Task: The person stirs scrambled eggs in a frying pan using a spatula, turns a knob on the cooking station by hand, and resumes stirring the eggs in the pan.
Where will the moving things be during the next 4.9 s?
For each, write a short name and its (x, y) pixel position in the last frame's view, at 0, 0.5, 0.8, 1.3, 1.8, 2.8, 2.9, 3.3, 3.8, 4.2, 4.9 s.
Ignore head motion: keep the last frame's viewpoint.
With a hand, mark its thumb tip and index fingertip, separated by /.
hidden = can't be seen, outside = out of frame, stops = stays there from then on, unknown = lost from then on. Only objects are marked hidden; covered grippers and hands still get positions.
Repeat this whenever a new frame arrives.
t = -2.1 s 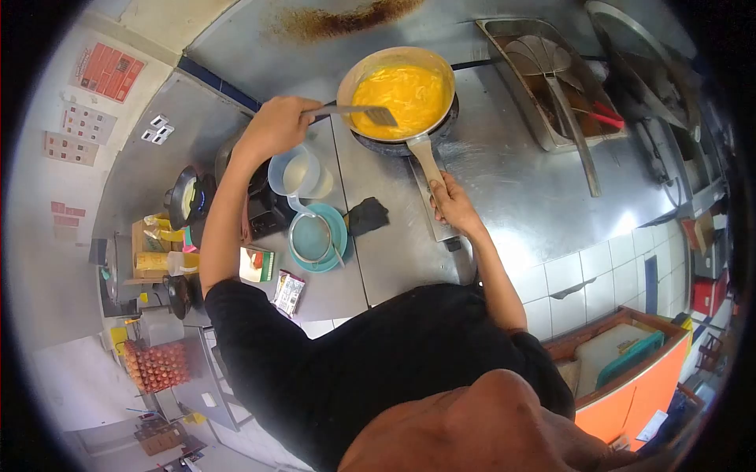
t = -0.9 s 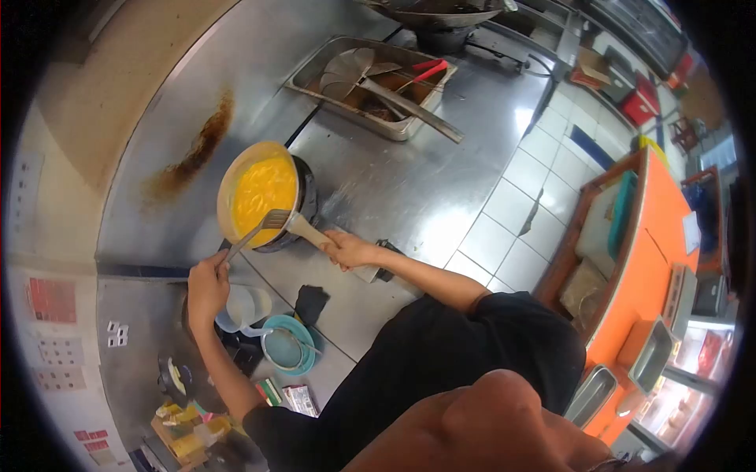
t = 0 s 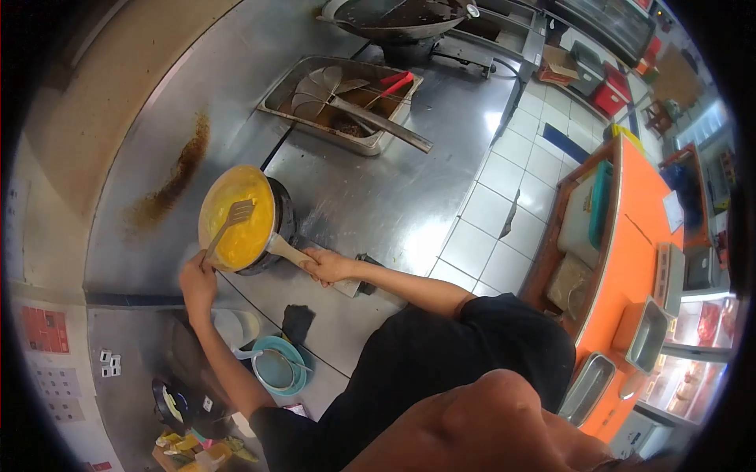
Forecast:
gray slotted spatula: (222, 230) (230, 209) (213, 223) (230, 266) (227, 214) (220, 239) (218, 236) (202, 256) (208, 235) (210, 231) (225, 217)
left hand: (204, 261)/(204, 251) (221, 231)/(219, 228) (205, 245)/(202, 238) (210, 297)/(210, 283) (225, 244)/(223, 237) (207, 275)/(206, 260) (207, 271)/(206, 258) (182, 288)/(187, 274) (198, 263)/(199, 250) (199, 262)/(197, 252) (219, 251)/(214, 240)

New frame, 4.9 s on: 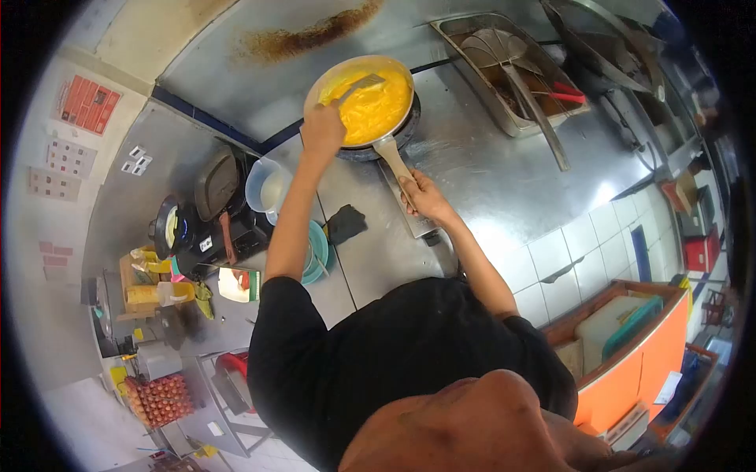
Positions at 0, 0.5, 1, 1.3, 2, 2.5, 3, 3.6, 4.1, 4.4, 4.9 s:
gray slotted spatula: (350, 92) (373, 133) (366, 133) stops
left hand: (332, 116)/(333, 104) (389, 167)/(370, 140) (526, 234)/(532, 219) (609, 384)/(609, 380) (691, 272)/(689, 268) (698, 209)/(696, 208) (699, 199)/(696, 200) (699, 203)/(697, 203) (697, 205)/(695, 203) (696, 208)/(694, 206) (695, 212)/(693, 210)
right hand: (402, 178)/(398, 178) (441, 204)/(436, 200) (547, 254)/(542, 250) (598, 251)/(593, 245) (651, 190)/(646, 187) (645, 146)/(642, 153) (642, 149)/(641, 152) (637, 147)/(637, 150) (641, 148)/(640, 152) stops

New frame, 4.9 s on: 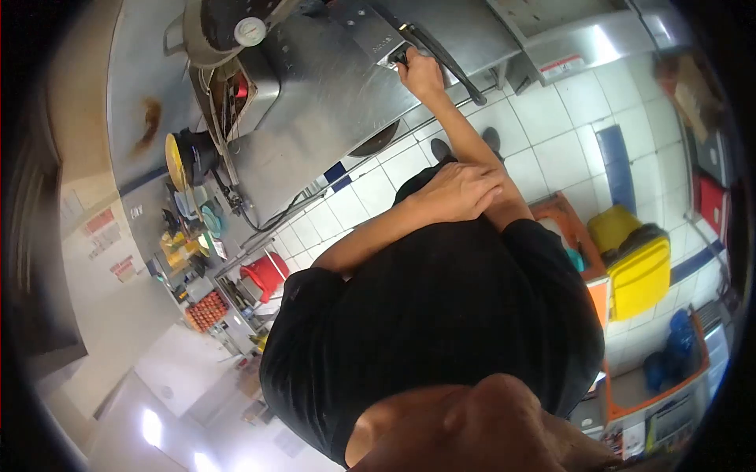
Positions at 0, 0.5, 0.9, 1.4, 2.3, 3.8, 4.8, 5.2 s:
gray slotted spatula: (186, 181) (186, 181) (186, 181) (186, 181) (163, 197) (167, 159) (170, 183) (163, 176)
left hand: (497, 193)/(497, 184) (446, 213)/(448, 201) (317, 258)/(314, 252) (190, 241)/(183, 240) (158, 221)/(157, 213) (162, 179)/(163, 175) (168, 204)/(165, 196) (159, 197)/(157, 190)
right hand: (399, 64)/(410, 60) (400, 64)/(406, 57) (399, 114)/(408, 105) (266, 212)/(267, 208) (193, 206)/(197, 206) stops

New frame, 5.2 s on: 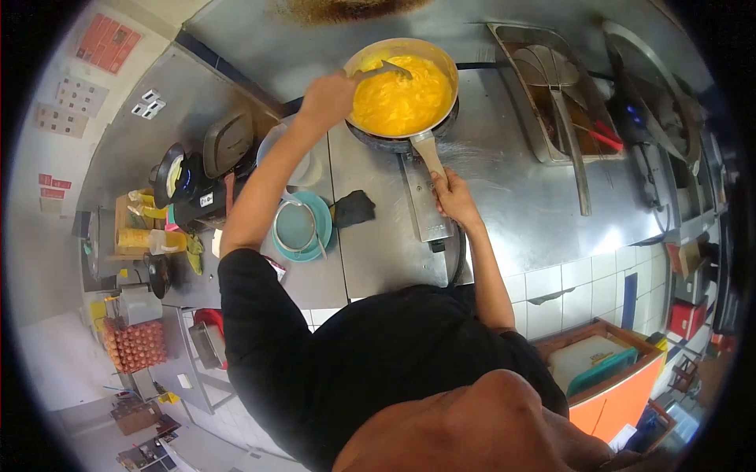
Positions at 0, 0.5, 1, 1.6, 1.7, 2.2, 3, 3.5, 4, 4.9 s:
beige frying pan with scrambled eggs: (402, 91) (400, 90) (403, 92) (404, 91) (404, 91) (394, 92) (373, 100) (362, 109) stops
gray slotted spatula: (374, 72) (365, 53) (339, 93) (368, 71) (376, 64) (371, 119) (378, 96) (386, 69) (341, 120) (367, 97)
left hand: (348, 88)/(360, 74) (342, 62)/(342, 57) (303, 106)/(313, 94) (349, 91)/(357, 77) (353, 84)/(364, 68) (328, 128)/(342, 117) (346, 118)/(352, 109) (379, 89)/(378, 87) (320, 137)/(322, 128) (351, 120)/(351, 114)

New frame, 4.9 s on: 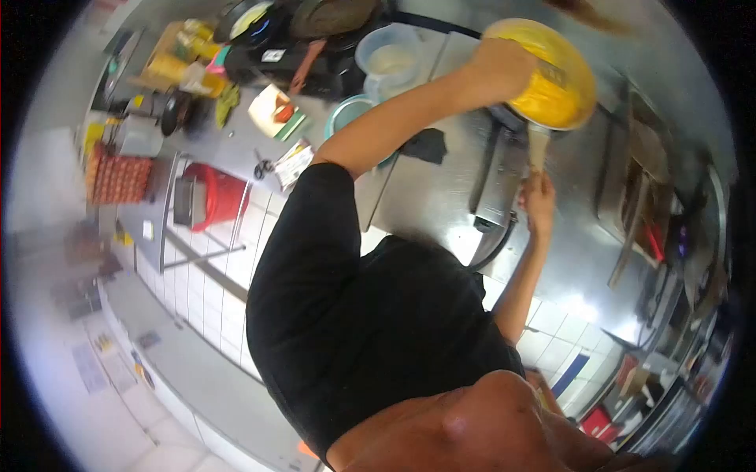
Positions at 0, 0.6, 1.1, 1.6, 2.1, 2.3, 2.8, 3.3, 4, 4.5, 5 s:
beige frying pan with scrambled eggs: (543, 78) (544, 78) (548, 79) (560, 88) (563, 89) (562, 91) (561, 89) (563, 90) (552, 81) stops
gray slotted spatula: (541, 68) (552, 65) (560, 89) (538, 48) (537, 47) (572, 80) (536, 100) (560, 70) (530, 77) (550, 45) (525, 33)
left hand: (517, 76)/(516, 70) (540, 79)/(535, 76) (528, 82)/(532, 81) (512, 44)/(507, 40) (525, 49)/(526, 45) (543, 68)/(549, 65) (491, 79)/(503, 76) (525, 67)/(540, 57) (497, 78)/(511, 70) (516, 41)/(529, 35) (495, 25)/(504, 21)

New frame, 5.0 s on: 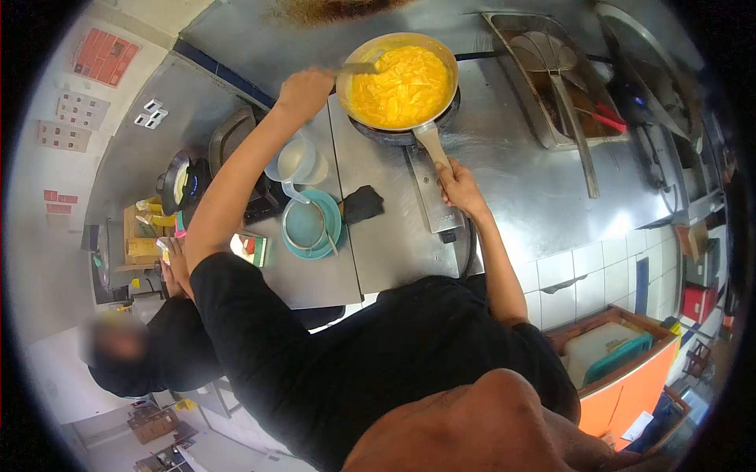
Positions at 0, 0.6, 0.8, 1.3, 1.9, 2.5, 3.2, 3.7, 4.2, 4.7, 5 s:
gray slotted spatula: (346, 70) (344, 101) (354, 82) (369, 63) (387, 81) (399, 98) (347, 92) (373, 84) (360, 74) (386, 83) (375, 70)
left hand: (320, 85)/(326, 75) (318, 113)/(324, 103) (330, 89)/(339, 76) (324, 78)/(336, 66) (363, 110)/(369, 91) (372, 111)/(378, 106) (305, 103)/(316, 98) (360, 106)/(361, 94) (324, 99)/(341, 82) (372, 106)/(374, 93) (348, 93)/(361, 78)

